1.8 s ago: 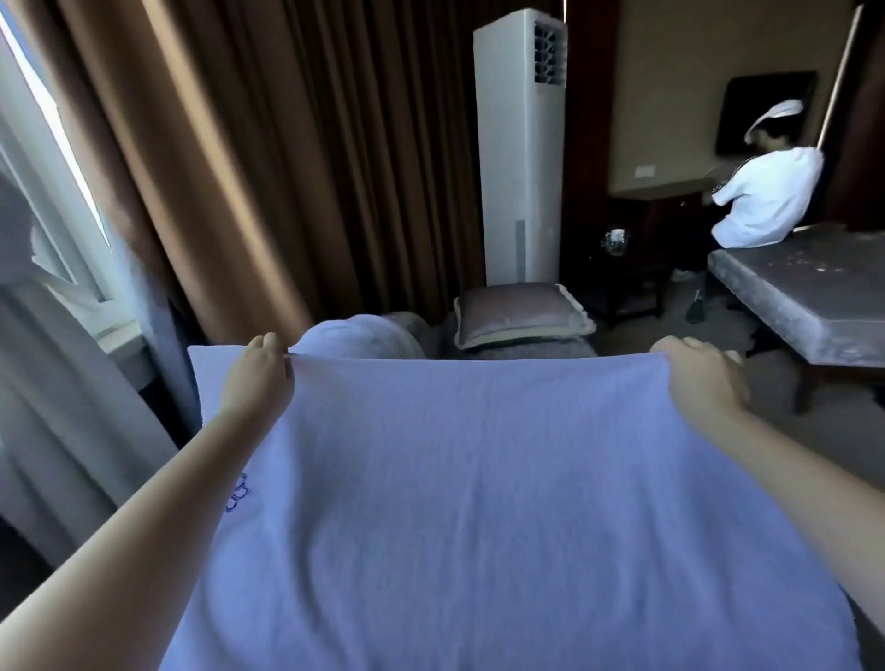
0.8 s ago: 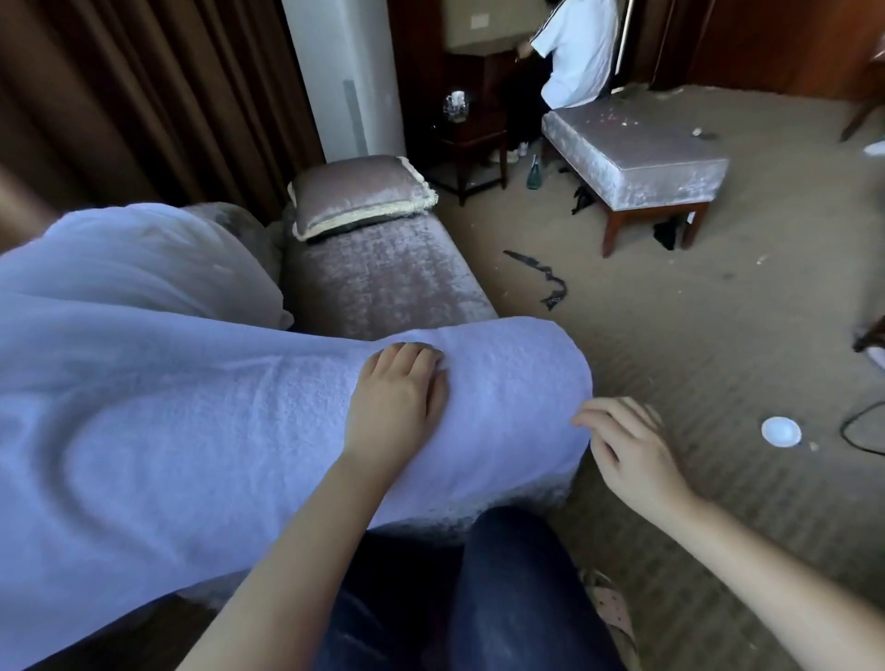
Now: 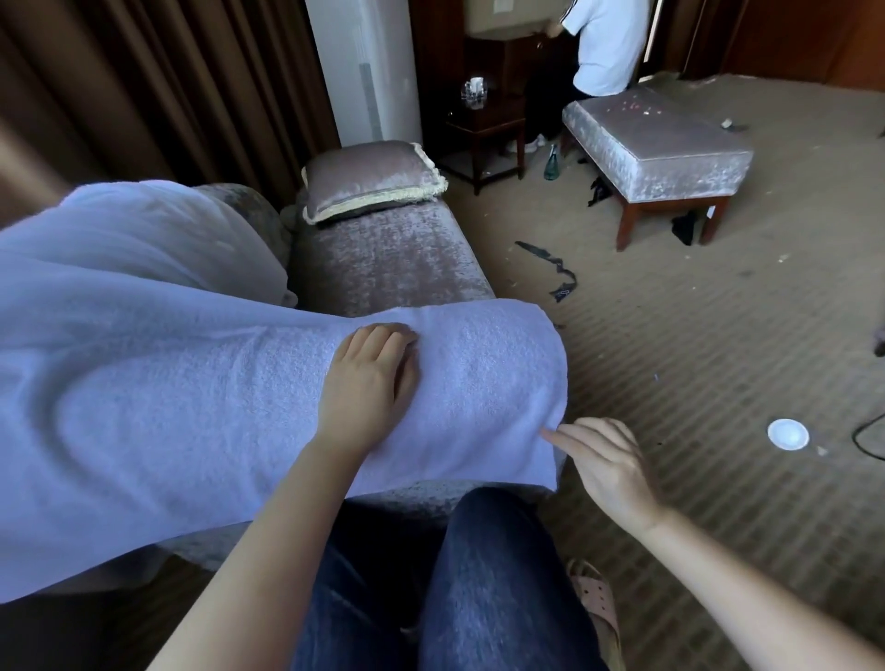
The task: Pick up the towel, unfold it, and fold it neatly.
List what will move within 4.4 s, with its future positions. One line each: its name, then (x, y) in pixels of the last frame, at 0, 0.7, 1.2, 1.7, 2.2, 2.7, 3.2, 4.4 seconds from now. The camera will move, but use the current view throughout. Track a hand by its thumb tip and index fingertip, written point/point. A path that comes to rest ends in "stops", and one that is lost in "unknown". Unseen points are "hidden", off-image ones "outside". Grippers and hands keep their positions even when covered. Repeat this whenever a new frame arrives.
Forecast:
white towel with purple flower emblem: (235, 415) (233, 426) (213, 377) (255, 346) (239, 346) (231, 342) (221, 344) (210, 350)
left hand: (406, 354)/(406, 341) (298, 510)/(317, 470) (193, 321)/(204, 336) (263, 282)/(256, 296) (377, 332)/(377, 326) (398, 369)/(397, 340) (339, 370)/(348, 372) (375, 329)/(362, 307)
right hand: (574, 434)/(550, 424) (617, 431)/(585, 421) (568, 314)/(572, 329) (549, 302)/(552, 315) (510, 296)/(511, 282) (499, 316)/(503, 303) (508, 351)/(506, 358) (486, 312)/(498, 289)

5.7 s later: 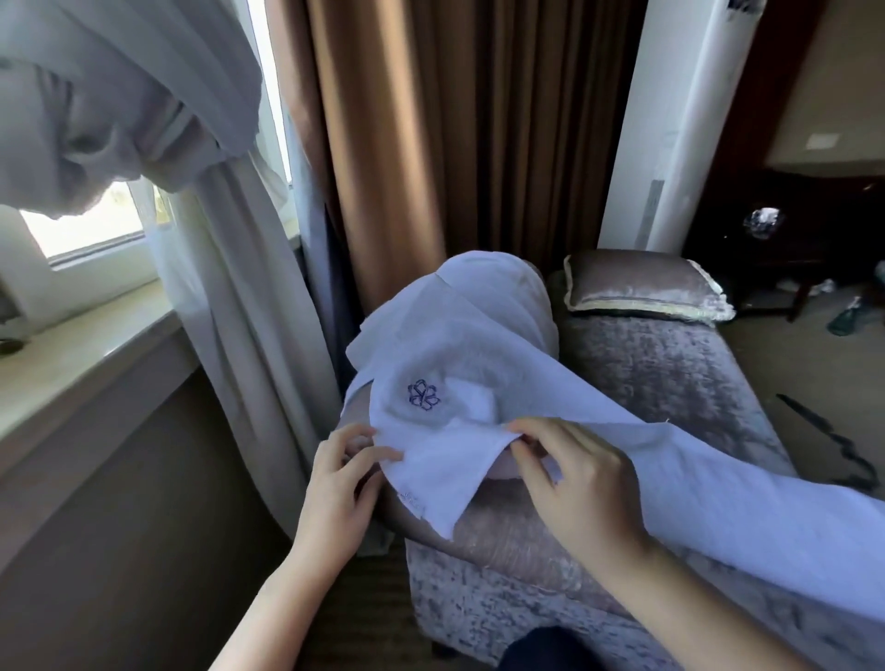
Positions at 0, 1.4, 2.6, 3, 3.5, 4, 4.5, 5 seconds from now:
white towel with purple flower emblem: (636, 463) (608, 454) (625, 476) (593, 476) (595, 466) (622, 462) (649, 478) (648, 474)
left hand: (377, 473)/(399, 455) (347, 374)/(347, 404) (330, 405)/(337, 407) (405, 335)/(401, 320) (438, 272)/(435, 284) (421, 250)/(419, 278) (345, 354)/(351, 332) (355, 355)/(382, 337)
right hand: (523, 434)/(514, 429) (492, 429)/(499, 433) (539, 492)/(538, 506) (568, 383)/(566, 395) (604, 365)/(594, 375) (618, 350)/(623, 363) (572, 474)/(578, 483) (569, 514)/(569, 508)

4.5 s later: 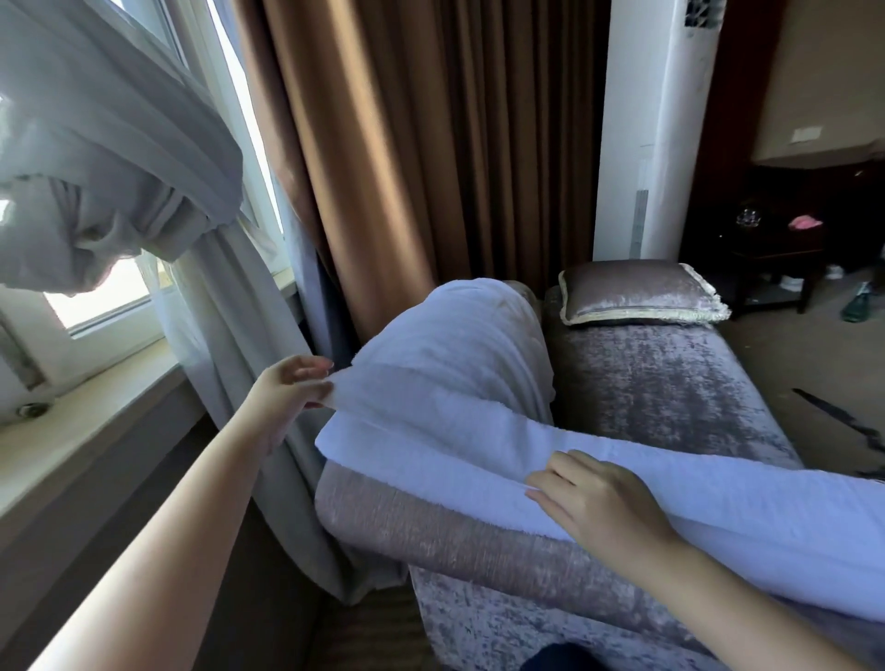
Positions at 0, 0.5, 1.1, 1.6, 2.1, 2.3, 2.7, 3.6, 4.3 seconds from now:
white towel with purple flower emblem: (608, 484) (611, 480) (612, 482) (576, 480) (607, 481) (615, 495) (620, 492) (608, 494) (601, 493)
left hand: (327, 391)/(331, 371) (338, 391)/(360, 372) (580, 500)/(574, 489) (668, 528)/(661, 529) (728, 544)/(691, 536) (745, 444)/(723, 454) (751, 447)/(715, 455) (785, 509)/(735, 487) (818, 515)/(758, 468)
right hand: (533, 486)/(544, 495) (543, 525)/(539, 519) (642, 527)/(628, 525) outside outside outside outside outside outside

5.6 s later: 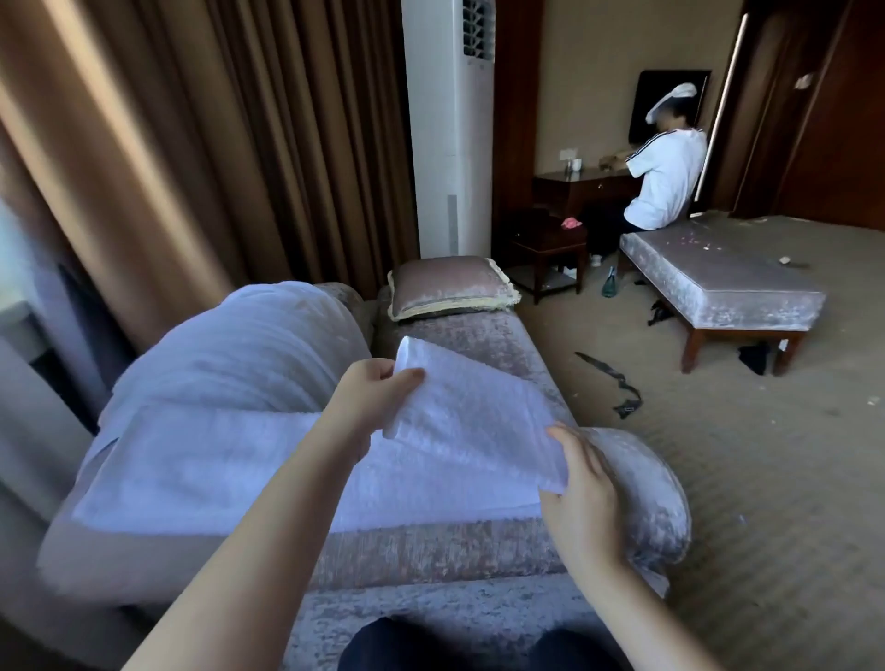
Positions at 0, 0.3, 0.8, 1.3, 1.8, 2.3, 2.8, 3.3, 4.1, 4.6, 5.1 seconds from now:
white towel with purple flower emblem: (373, 463) (355, 465) (347, 470) (344, 470) (353, 469) (367, 472) (365, 474) (438, 470) (470, 451) (461, 458) (469, 462)
left hand: (418, 373)/(409, 394) (382, 426)/(377, 438) (455, 447)/(434, 438) (454, 448)/(436, 430) (261, 440)/(251, 423) (112, 485)/(91, 502) (124, 423)/(104, 436) (466, 342)/(449, 355) (436, 458)/(415, 428) (468, 395)/(465, 399) (506, 383)/(501, 398)
right hand: (547, 491)/(541, 434) (557, 495)/(513, 434) (484, 426)/(489, 399) (507, 436)/(521, 399) (473, 462)/(476, 434) (374, 450)/(382, 439) (363, 455)/(366, 427) (456, 321)/(454, 353) (531, 385)/(563, 387) (541, 423)/(582, 458) (560, 442)/(568, 455)

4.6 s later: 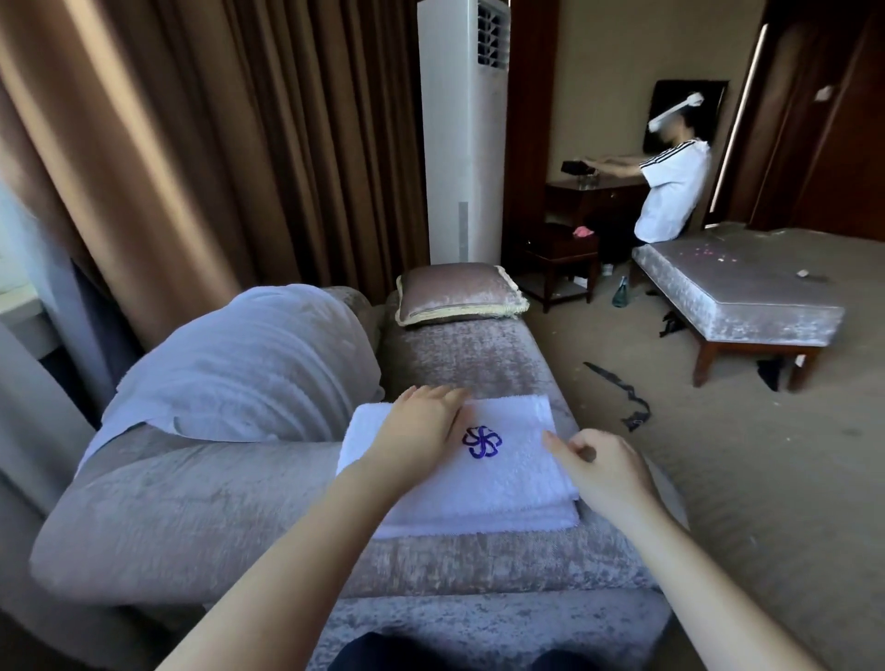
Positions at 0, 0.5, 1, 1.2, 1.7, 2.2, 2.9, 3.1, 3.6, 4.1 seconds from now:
white towel with purple flower emblem: (459, 468) (468, 472) (462, 468) (464, 470) (466, 463) (464, 470) (455, 467) (456, 466) (457, 462) (469, 541)
left hand: (468, 404)/(466, 407) (509, 392)/(503, 407) (515, 391)/(520, 399) (517, 405)/(524, 410) (517, 368)/(515, 381) (539, 381)/(517, 399) (426, 441)/(406, 428) (427, 455)/(411, 428) (377, 474)/(359, 477) (374, 563)/(372, 577)
right hand: (543, 435)/(584, 472) (561, 455)/(569, 469) (547, 471)/(550, 467) (549, 472)/(550, 467) (554, 467)/(557, 469) (547, 406)/(556, 419) (490, 411)/(505, 395) (493, 431)/(516, 397) (547, 468)/(574, 507) (577, 550)/(570, 540)

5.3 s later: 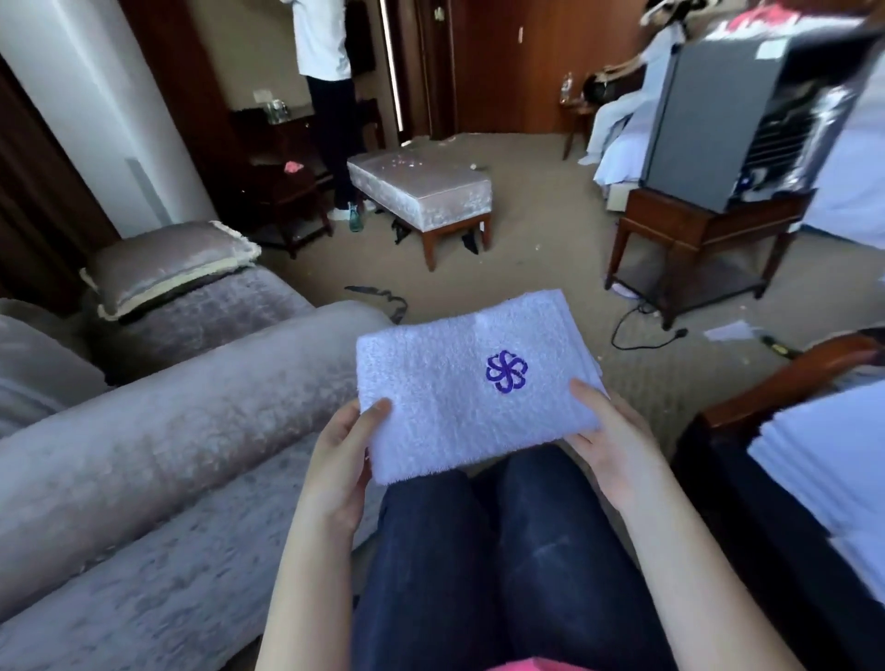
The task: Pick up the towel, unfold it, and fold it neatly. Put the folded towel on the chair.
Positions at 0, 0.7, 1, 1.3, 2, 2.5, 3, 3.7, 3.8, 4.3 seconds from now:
white towel with purple flower emblem: (474, 385) outside outside outside outside outside outside outside outside outside
left hand: (386, 402)/(395, 403) (793, 487)/(795, 488) outside outside outside outside outside outside outside outside
right hand: (572, 384)/(564, 373) outside outside outside outside outside outside outside outside outside

